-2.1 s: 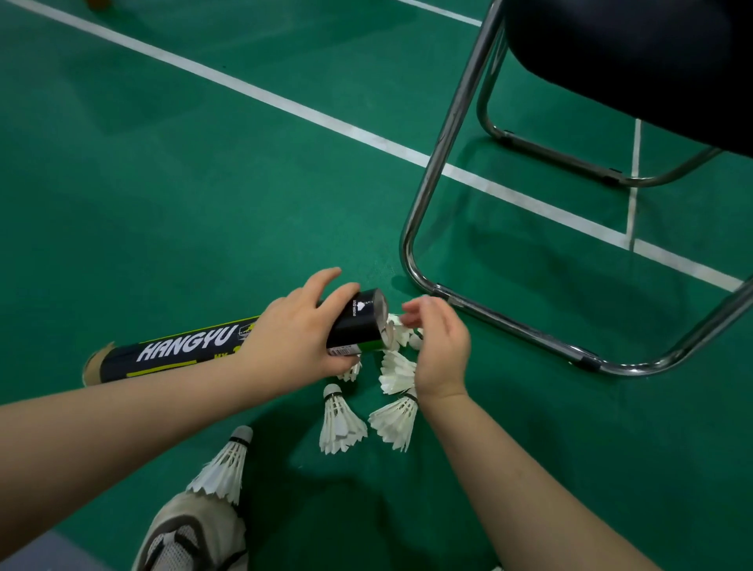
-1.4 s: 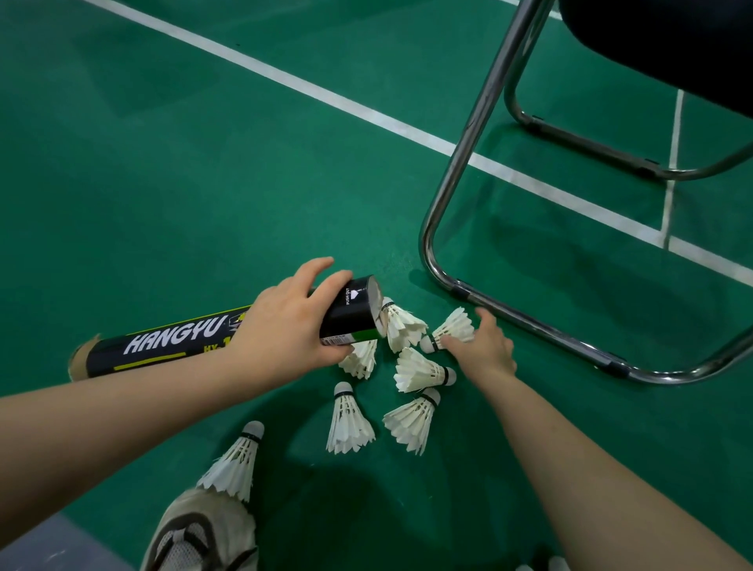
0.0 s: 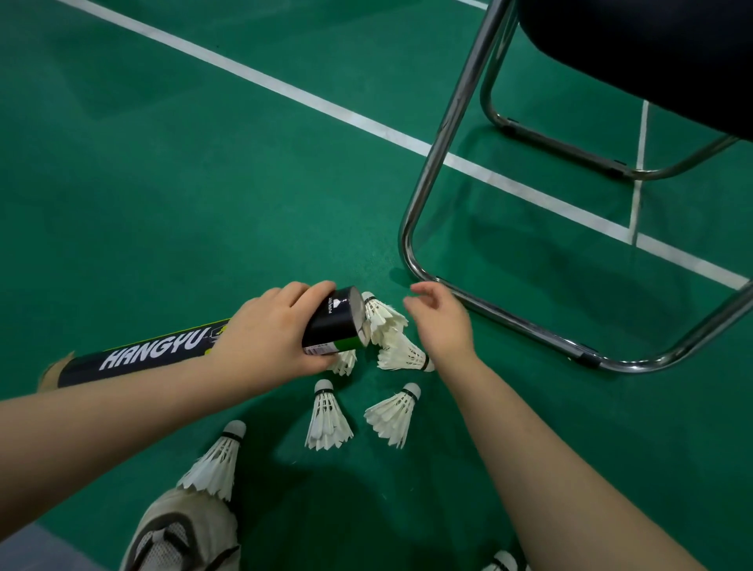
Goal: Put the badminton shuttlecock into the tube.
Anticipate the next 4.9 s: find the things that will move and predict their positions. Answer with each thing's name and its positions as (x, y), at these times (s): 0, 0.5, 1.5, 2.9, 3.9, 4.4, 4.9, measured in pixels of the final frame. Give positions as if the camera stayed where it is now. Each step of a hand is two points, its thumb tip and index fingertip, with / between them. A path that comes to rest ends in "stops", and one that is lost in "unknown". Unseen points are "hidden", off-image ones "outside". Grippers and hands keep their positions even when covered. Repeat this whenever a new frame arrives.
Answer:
black HANGYU shuttlecock tube: (209, 343) (204, 351) (216, 344) (219, 322) (213, 321) (215, 332) (175, 312)
white feather shuttlecock: (402, 354) (388, 353) (370, 305) hidden hidden hidden hidden
white feather shuttlecock: (381, 317) (381, 317) (381, 317) (402, 285) (355, 276) hidden hidden
left hand: (335, 359)/(332, 289) (331, 365)/(327, 294) (334, 356)/(328, 284) (334, 344)/(331, 271) (337, 337)/(326, 265) (328, 357)/(331, 288) (297, 325)/(289, 254)
right hand: (404, 296)/(403, 287) (387, 365)/(397, 314) (355, 309)/(369, 289) (398, 312)/(401, 289) (348, 298)/(348, 286) (290, 384)/(293, 352) (330, 356)/(341, 308)

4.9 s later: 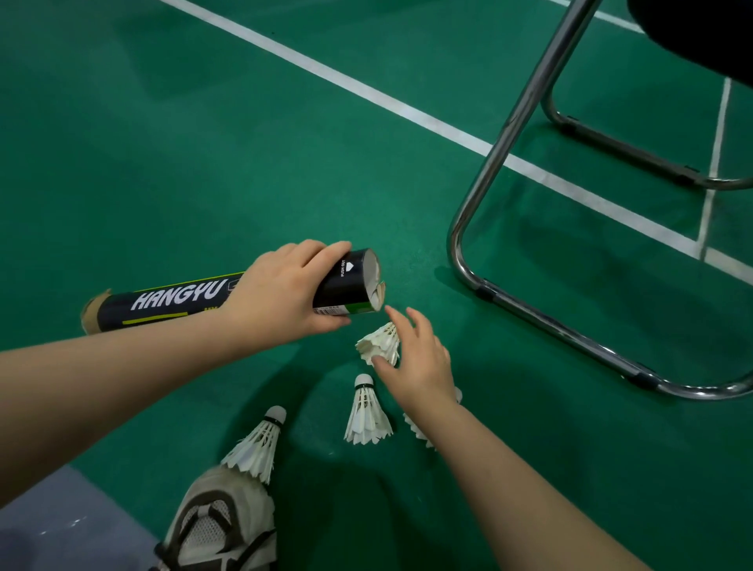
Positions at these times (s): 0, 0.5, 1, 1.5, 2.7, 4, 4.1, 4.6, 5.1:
black HANGYU shuttlecock tube: (235, 297) (225, 303) (256, 310) (263, 306) (267, 325) (272, 321) (273, 326) (229, 324) (194, 343)
white feather shuttlecock: (380, 344) (428, 302) (412, 308) (414, 293) hidden hidden hidden hidden hidden
white feather shuttlecock: (420, 427) (420, 427) (420, 427) (420, 427) (438, 414) (427, 299) hidden hidden hidden
left hand: (350, 318)/(346, 247) (338, 323)/(337, 254) (370, 340)/(371, 264) (377, 331)/(376, 256) (372, 366)/(383, 289) (388, 344)/(389, 268) (386, 350)/(389, 276) (340, 353)/(347, 272) (311, 366)/(313, 284)
right hand: (375, 351)/(387, 304) (440, 301)/(431, 287) (397, 301)/(408, 267) (405, 317)/(420, 282) (451, 399)/(437, 384) (398, 331)/(382, 320) (383, 353)/(369, 329) (371, 342)/(394, 308) (341, 422)/(377, 383)

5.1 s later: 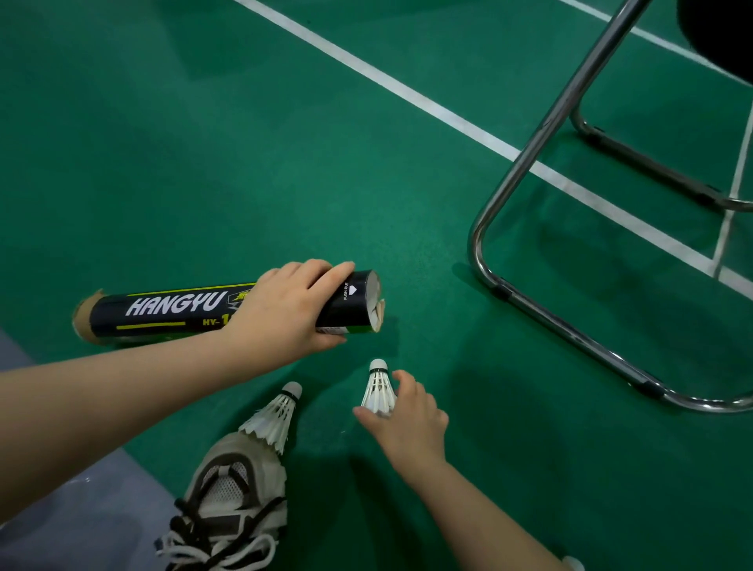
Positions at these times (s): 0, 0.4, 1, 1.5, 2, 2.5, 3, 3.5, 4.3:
black HANGYU shuttlecock tube: (231, 310) (220, 311) (242, 315) (223, 322) (181, 319) (167, 311) (180, 316) (269, 328) (391, 350)
white feather shuttlecock: (379, 390) (424, 335) (399, 308) hidden hidden hidden hidden hidden hidden
white feather shuttlecock: (273, 418) (273, 418) (273, 418) (273, 418) (273, 418) (275, 419) (353, 361) (426, 327) hidden
left hand: (336, 343)/(346, 264) (328, 343)/(337, 266) (352, 347)/(362, 269) (339, 351)/(343, 280) (300, 352)/(305, 284) (283, 338)/(283, 260) (295, 344)/(296, 268) (386, 365)/(393, 288) (507, 413)/(519, 334)
right hand: (358, 401)/(393, 368) (430, 342)/(439, 313) (424, 303)/(427, 278) (333, 356)/(323, 325) (277, 339)/(280, 317) (259, 455)/(279, 397) (373, 357)/(368, 350) (428, 309)/(440, 297) (481, 428)/(475, 396)

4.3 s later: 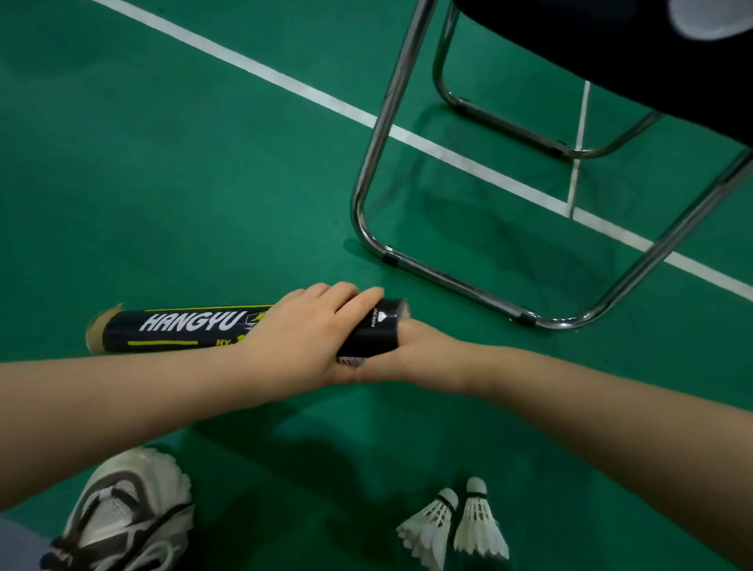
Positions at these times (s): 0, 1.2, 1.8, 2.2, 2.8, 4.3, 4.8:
black HANGYU shuttlecock tube: (247, 328) (325, 395) (319, 398) (326, 401) (339, 432) (349, 417) (349, 416)
white feather shuttlecock: (429, 529) (441, 533) (502, 461) (489, 448) hidden hidden hidden
white feather shuttlecock: (479, 522) (479, 522) (479, 522) (479, 522) hidden (532, 463) (507, 462)
left hand: (367, 363)/(374, 290) (400, 458)/(436, 372) (393, 464)/(431, 376) (401, 474)/(439, 384) (424, 522)/(444, 418) (426, 494)/(449, 395) (425, 497)/(459, 398)
right hand: (339, 382)/(333, 354) (430, 541)/(441, 495) (523, 445)/(504, 440) (486, 416)/(500, 384) (422, 558)/(421, 509) (551, 428)/(540, 439) (511, 417)/(508, 435)

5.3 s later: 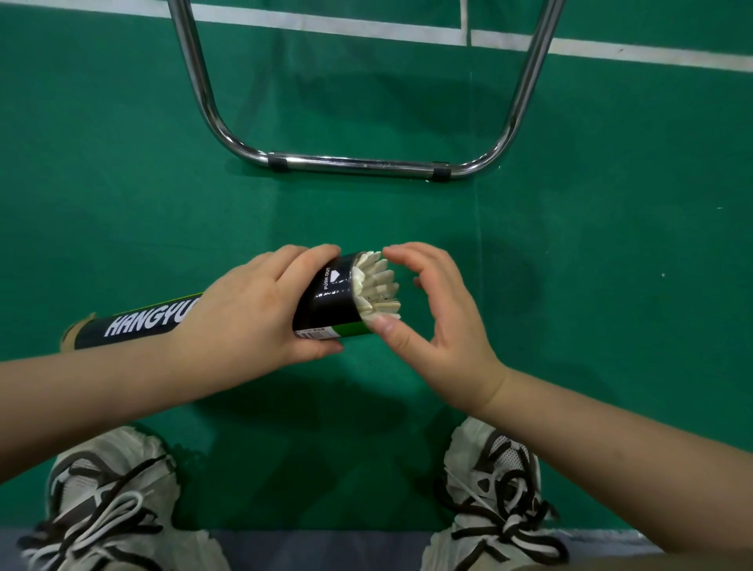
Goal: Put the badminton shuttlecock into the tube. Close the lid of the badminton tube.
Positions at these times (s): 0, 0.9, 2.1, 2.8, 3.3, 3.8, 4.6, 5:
black HANGYU shuttlecock tube: (220, 316) (227, 315) hidden outside outside outside (46, 63) (59, 77)
right hand: (373, 308)/(381, 253) (328, 345)/(335, 326) unknown

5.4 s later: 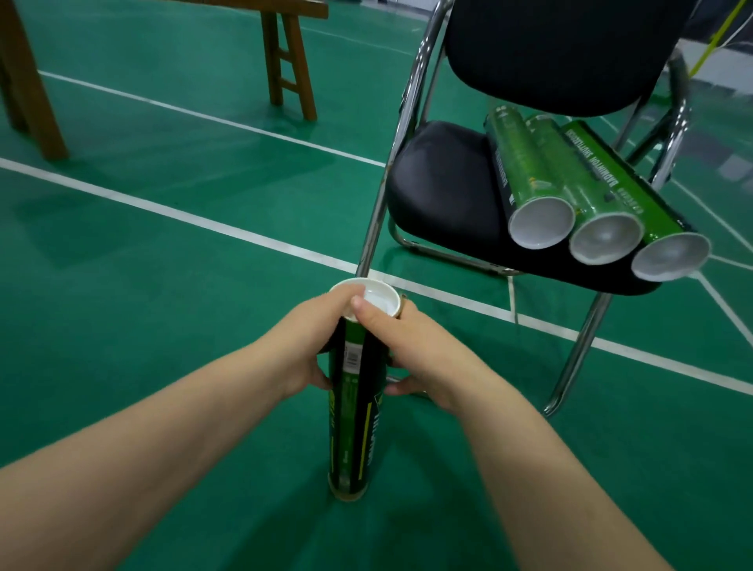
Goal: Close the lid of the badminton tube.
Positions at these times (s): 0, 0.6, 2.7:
black HANGYU shuttlecock tube: (355, 394) (340, 230) (540, 138)
white plastic tube lid: (368, 299) (341, 208) (514, 206)
left hand: (370, 292)/(386, 311) (355, 206)/(355, 168) (558, 162)/(590, 142)
right hand: (344, 296)/(356, 300) (315, 248)/(333, 173) (565, 166)/(551, 158)

